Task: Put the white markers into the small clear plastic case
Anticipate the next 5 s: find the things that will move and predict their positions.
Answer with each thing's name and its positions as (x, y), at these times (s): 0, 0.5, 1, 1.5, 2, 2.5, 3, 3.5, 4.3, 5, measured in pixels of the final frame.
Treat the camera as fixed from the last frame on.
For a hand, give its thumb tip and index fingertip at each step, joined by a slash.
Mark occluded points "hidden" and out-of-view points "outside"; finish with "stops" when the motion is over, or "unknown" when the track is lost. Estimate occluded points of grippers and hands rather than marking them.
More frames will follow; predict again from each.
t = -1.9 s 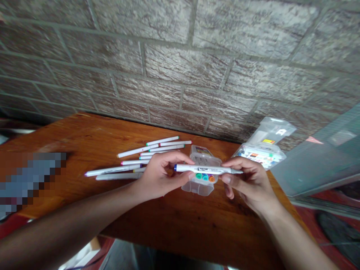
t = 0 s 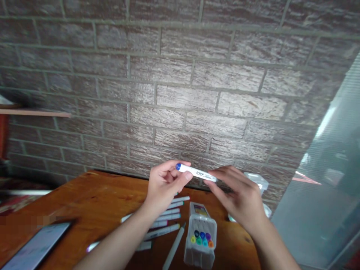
white marker with blue end cap: (201, 174) (200, 177) (199, 186) (202, 190) (204, 196) stops
left hand: (193, 173)/(191, 166) (195, 177)/(193, 171) (202, 194)/(199, 185) (202, 192)/(206, 184) (204, 197)/(208, 188) stops
right hand: (210, 183)/(206, 176) (208, 184)/(203, 176) (199, 190)/(196, 185) (201, 191)/(198, 186) stops

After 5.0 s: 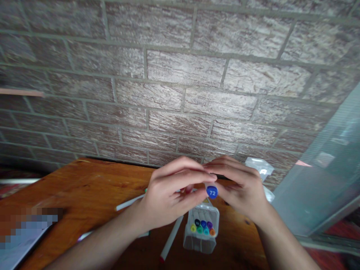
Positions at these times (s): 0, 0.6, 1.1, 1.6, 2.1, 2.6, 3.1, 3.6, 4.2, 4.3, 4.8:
white marker with blue end cap: (211, 189) (211, 188) (211, 187) (205, 180) (206, 182) (205, 180) (206, 180) (199, 170) (201, 174) (201, 176) (202, 179)
left hand: (211, 190)/(218, 181) (212, 190)/(216, 180) (209, 187)/(216, 177) (201, 180)/(210, 171) (203, 180)/(212, 172) (202, 179)/(211, 171) (202, 179)/(212, 172) (197, 173)/(202, 165) (201, 177)/(205, 171) (201, 179)/(204, 172) (202, 181)/(206, 174)
right hand: (205, 181)/(202, 173) (205, 182)/(203, 173) (203, 181)/(200, 174) (200, 175)/(196, 169) (200, 176)/(198, 169) (200, 176)/(197, 168) (202, 173)/(197, 168) (203, 175)/(199, 170) (202, 176)/(199, 174) stops

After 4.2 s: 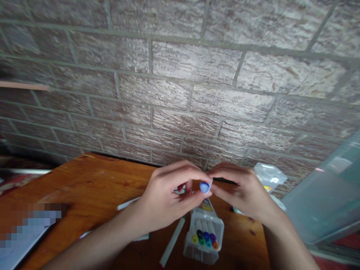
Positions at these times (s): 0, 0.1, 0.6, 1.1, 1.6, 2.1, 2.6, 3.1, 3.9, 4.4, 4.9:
white marker with blue end cap: (206, 185) (207, 188) (208, 191) (209, 192) (209, 193) (210, 193) (210, 193) (210, 193) (211, 195) (205, 176) (214, 186)
left hand: (207, 191)/(212, 185) (207, 192)/(211, 186) (208, 195)/(213, 188) (208, 195)/(214, 188) (208, 196)/(215, 190) (208, 196)/(215, 189) (208, 196)/(216, 191) (208, 196)/(216, 190) (209, 196)/(216, 192) (199, 177)/(197, 169) (200, 191)/(206, 186)
right hand: (208, 186)/(204, 183) (208, 186)/(204, 183) (207, 186)/(203, 184) (207, 186)/(203, 184) (206, 186)/(203, 183) (206, 186)/(202, 184) (206, 186)/(202, 183) (206, 187)/(202, 184) (206, 186)/(202, 185) (212, 187)/(210, 186) (219, 192)/(223, 181)

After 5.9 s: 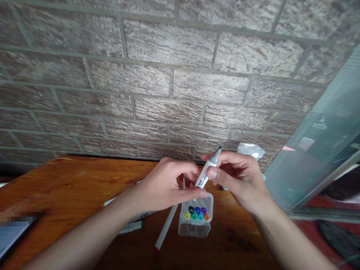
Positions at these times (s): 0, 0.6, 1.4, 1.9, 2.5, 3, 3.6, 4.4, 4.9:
left hand: (208, 196)/(198, 191) (209, 196)/(206, 189) (211, 198)/(204, 198) (210, 196)/(204, 196) (209, 193)/(207, 194) (209, 196)/(203, 196) (209, 196)/(203, 197) (208, 195)/(207, 194) (209, 195)/(202, 194)
right hand: (205, 171)/(208, 171) (211, 167)/(205, 166) (215, 170)/(209, 159) (217, 166)/(210, 161) (215, 173)/(209, 161) (214, 173)/(208, 162) (212, 174)/(207, 162) (214, 166)/(204, 161) (214, 165)/(205, 159)

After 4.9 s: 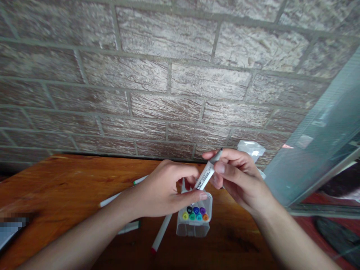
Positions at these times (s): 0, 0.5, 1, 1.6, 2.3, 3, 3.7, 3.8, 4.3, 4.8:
white marker with blue end cap: (205, 177) (205, 177) (206, 177) (207, 177) (206, 178) (206, 180) (214, 193) (215, 193) (218, 196) (222, 191)
left hand: (208, 196)/(201, 194) (207, 195)/(198, 196) (207, 196)/(200, 195) (207, 198)/(200, 197) (206, 198)/(201, 196) (205, 197)/(200, 199) (204, 201)/(202, 204) (205, 202)/(203, 205) (207, 205)/(202, 209) (207, 200)/(210, 194)
right hand: (213, 165)/(204, 158) (210, 169)/(206, 160) (214, 164)/(205, 159) (220, 162)/(210, 159) (220, 162)/(209, 159) (212, 176)/(205, 169) (224, 198)/(225, 204) (224, 201)/(226, 205) (230, 200)/(227, 197) (239, 185)/(236, 190)

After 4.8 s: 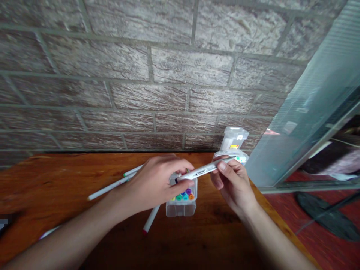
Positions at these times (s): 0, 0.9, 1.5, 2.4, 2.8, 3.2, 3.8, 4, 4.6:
white marker with blue end cap: (204, 170) (219, 191) (195, 202) (184, 190) (183, 187) (181, 187) (179, 184) stops
left hand: (191, 180)/(194, 175) (182, 156)/(188, 160) (178, 157)/(184, 161) (178, 162)/(182, 168) (179, 163)/(182, 169) (179, 163)/(182, 169) (179, 164)/(182, 169) (179, 164)/(182, 169) (166, 155)/(168, 161)
right hand: (218, 162)/(217, 169) (223, 199)/(226, 190) (200, 215)/(196, 208) (185, 196)/(179, 189) (186, 194)/(178, 186) (183, 191)/(178, 187) (181, 191)/(177, 187) (182, 192)/(179, 186) (199, 150)/(201, 163)

